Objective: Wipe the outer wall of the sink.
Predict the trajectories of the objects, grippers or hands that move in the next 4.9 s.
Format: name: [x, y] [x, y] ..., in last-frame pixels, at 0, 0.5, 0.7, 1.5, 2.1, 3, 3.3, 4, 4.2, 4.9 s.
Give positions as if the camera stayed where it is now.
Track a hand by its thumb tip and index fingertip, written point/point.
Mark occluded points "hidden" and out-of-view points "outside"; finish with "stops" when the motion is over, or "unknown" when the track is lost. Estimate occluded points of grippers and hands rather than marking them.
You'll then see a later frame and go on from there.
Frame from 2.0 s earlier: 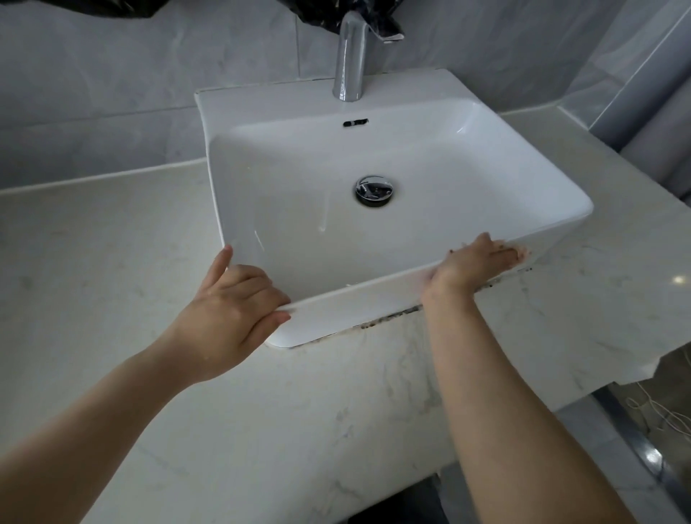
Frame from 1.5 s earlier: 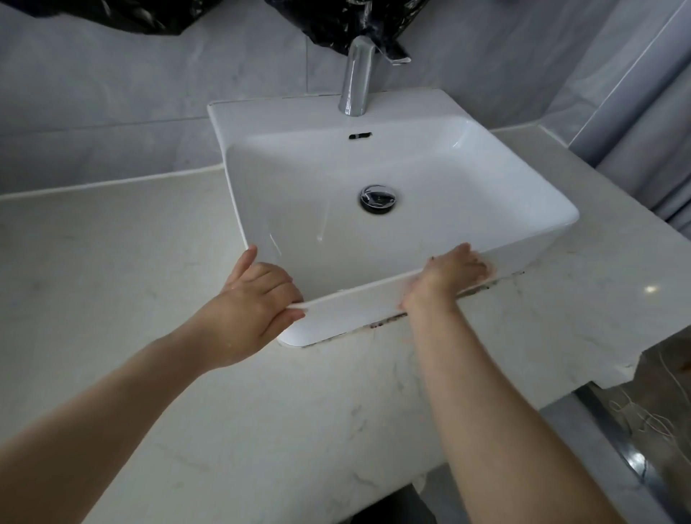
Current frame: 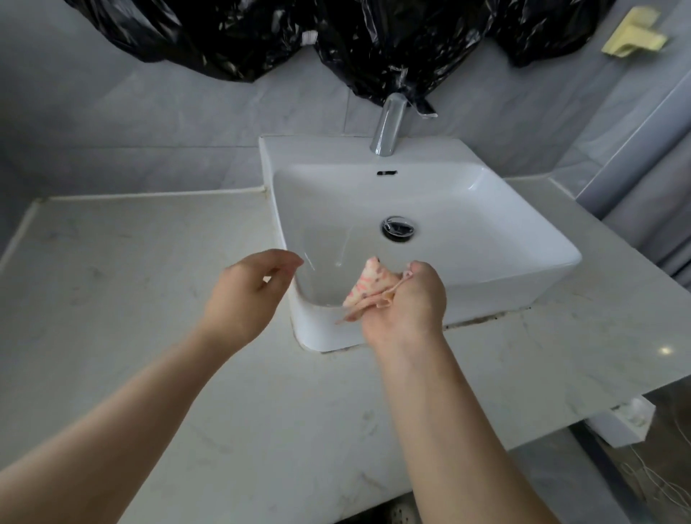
pink dotted cloth: [373, 288] [310, 273] [263, 314] [355, 329] [313, 309] [294, 315] [287, 292] [292, 275] [287, 240] [285, 266]
left hand: [288, 259]/[307, 260] [283, 250]/[286, 236] [235, 286]/[251, 281] [293, 300]/[325, 279] [302, 264]/[300, 253] [281, 254]/[303, 255] [281, 270]/[275, 273] [291, 248]/[309, 240] [286, 230]/[311, 233] [282, 241]/[289, 228]
right hand: [401, 254]/[378, 248] [346, 204]/[292, 235] [356, 253]/[356, 264] [363, 269]/[376, 285] [348, 279]/[350, 293] [331, 283]/[299, 261] [319, 284]/[298, 259] [302, 257]/[293, 237] [296, 245]/[290, 235] [292, 231]/[289, 218]

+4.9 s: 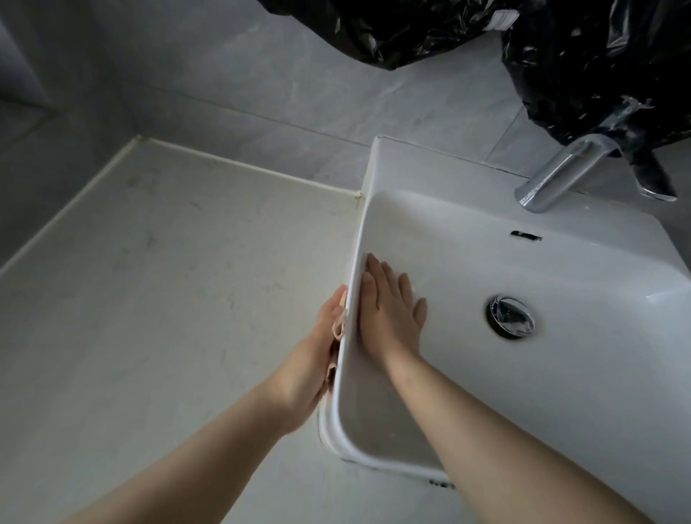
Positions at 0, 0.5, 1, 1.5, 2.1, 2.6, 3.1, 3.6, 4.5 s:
pink dotted cloth: [338, 333] [356, 308] [360, 265] [373, 219] [375, 215] [376, 190] [380, 162] [364, 187] [388, 190]
left hand: [346, 299]/[364, 280] [353, 267]/[358, 246] [357, 232]/[367, 234] [376, 198]/[383, 188] [374, 208]/[380, 199] [378, 172]/[390, 180] [381, 154]/[386, 153] [361, 182]/[386, 189] [385, 177]/[393, 167]
right hand: [367, 276]/[371, 253] [371, 261]/[370, 245] [376, 256]/[368, 244] [376, 259]/[372, 245] [373, 260]/[372, 241] [394, 178]/[396, 160] [397, 181]/[396, 167] [397, 181]/[396, 166] [400, 182]/[398, 173]

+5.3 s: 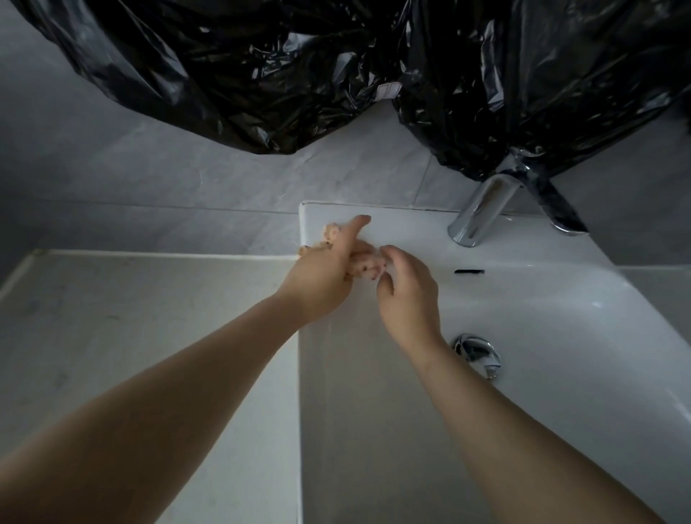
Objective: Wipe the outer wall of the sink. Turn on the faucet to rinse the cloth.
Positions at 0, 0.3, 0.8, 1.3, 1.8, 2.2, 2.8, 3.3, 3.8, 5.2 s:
pink dotted cloth: [358, 259] [358, 267] [390, 267] [395, 271] [473, 331] [519, 311] [512, 318] [518, 329] [510, 329] [510, 333]
chrome faucet lever: [527, 153] [527, 153] [527, 153] [527, 153] [527, 153] [519, 156] [544, 126] [546, 118] stops
left hand: [349, 270]/[361, 212] [355, 289]/[354, 227] [321, 258]/[315, 238] [317, 258]/[318, 233] [362, 297]/[373, 278] [513, 161]/[538, 183] [557, 114]/[581, 131] [502, 309]/[517, 296] [496, 285]/[510, 298] [493, 286]/[500, 296]
right hand: [383, 276]/[379, 245] [380, 265]/[366, 253] [408, 256]/[405, 234] [411, 275]/[396, 248] [503, 297]/[502, 288] [536, 270]/[543, 270] [532, 278]/[531, 266] [525, 282]/[526, 276] [508, 297]/[497, 296] [512, 301]/[529, 291]

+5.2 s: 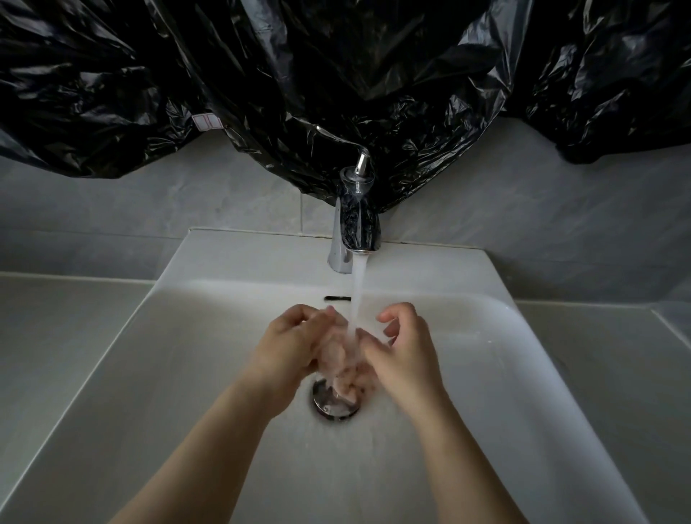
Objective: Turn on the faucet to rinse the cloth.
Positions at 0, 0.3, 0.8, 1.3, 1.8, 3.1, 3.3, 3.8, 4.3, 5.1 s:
pink dotted cloth: [343, 362] [340, 362] [339, 376] [341, 365] [362, 347] [349, 356] [354, 332] [330, 341] [360, 351] [341, 338]
left hand: [332, 310]/[339, 321] [342, 331]/[355, 323] [343, 304]/[341, 313] [338, 325]/[346, 324] [358, 376]/[352, 368] [331, 355]/[328, 323] [358, 356]/[358, 358] [342, 325]/[361, 339] [381, 341]/[364, 353] [333, 333]/[327, 332]
right hand: [349, 326]/[365, 316] [349, 322]/[350, 324] [342, 329]/[358, 343] [330, 353]/[344, 317] [384, 300]/[387, 291] [349, 313]/[353, 330] [357, 313]/[356, 308] [331, 317]/[332, 325] [369, 320]/[359, 333] [344, 336]/[354, 332]

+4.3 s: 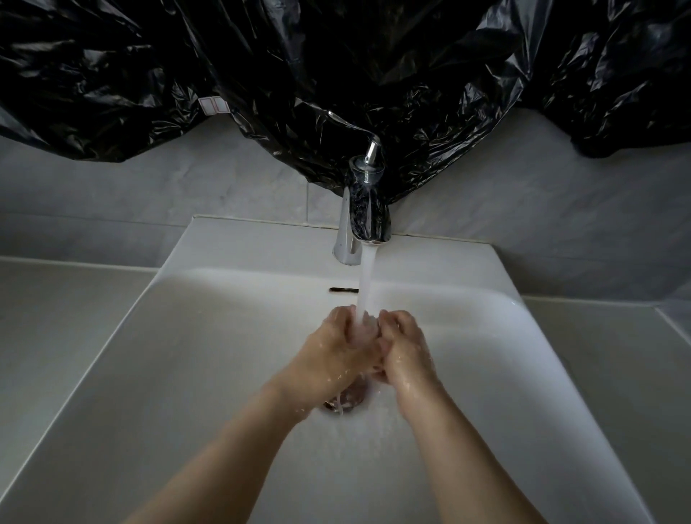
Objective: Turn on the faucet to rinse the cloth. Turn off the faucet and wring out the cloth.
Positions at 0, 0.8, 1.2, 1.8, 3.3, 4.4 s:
pink dotted cloth: [365, 344] [347, 330] [348, 339] [350, 342] [338, 335] [351, 398]
left hand: [387, 334]/[370, 346] [339, 325]/[332, 324] [344, 357]/[341, 300] [343, 305]/[353, 332] [337, 370]/[348, 317] [329, 369]/[324, 361]
right hand: [374, 313]/[364, 325] [350, 328]/[360, 324] [349, 327]/[352, 319] [355, 308]/[356, 321] [347, 349]/[352, 326] [336, 409]/[361, 424]

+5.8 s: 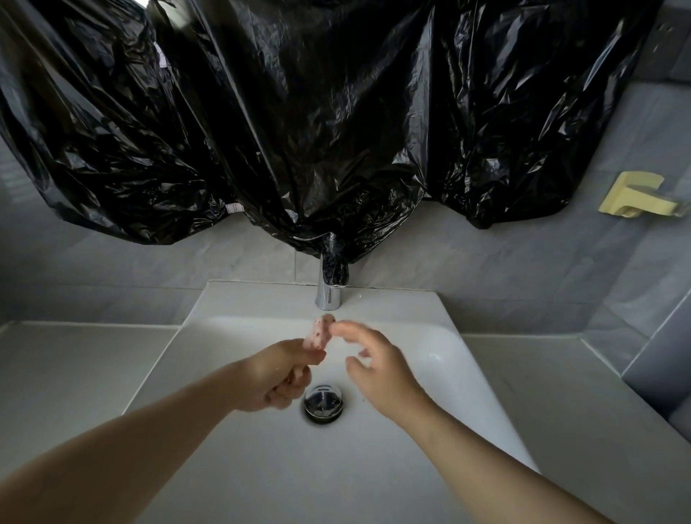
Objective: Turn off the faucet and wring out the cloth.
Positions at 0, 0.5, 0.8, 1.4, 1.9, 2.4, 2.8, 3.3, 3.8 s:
pink dotted cloth: [316, 340] [329, 379] [324, 391] [341, 335] [337, 365] [330, 347] [320, 377] [347, 382] [392, 316]
left hand: [326, 359]/[311, 361] [321, 375]/[319, 374] [301, 404]/[315, 363] [338, 343]/[326, 343] [318, 333]/[320, 337] [275, 325]/[290, 301] [297, 337]/[288, 335] [356, 327]/[353, 340] [370, 301]/[371, 302]
right hand: [352, 357]/[327, 328] [340, 367]/[340, 360] [330, 405]/[331, 405] [348, 327]/[359, 304] [342, 322]/[340, 317] [373, 329]/[371, 322] [354, 355]/[362, 342] [373, 310]/[353, 331] [408, 302]/[417, 298]

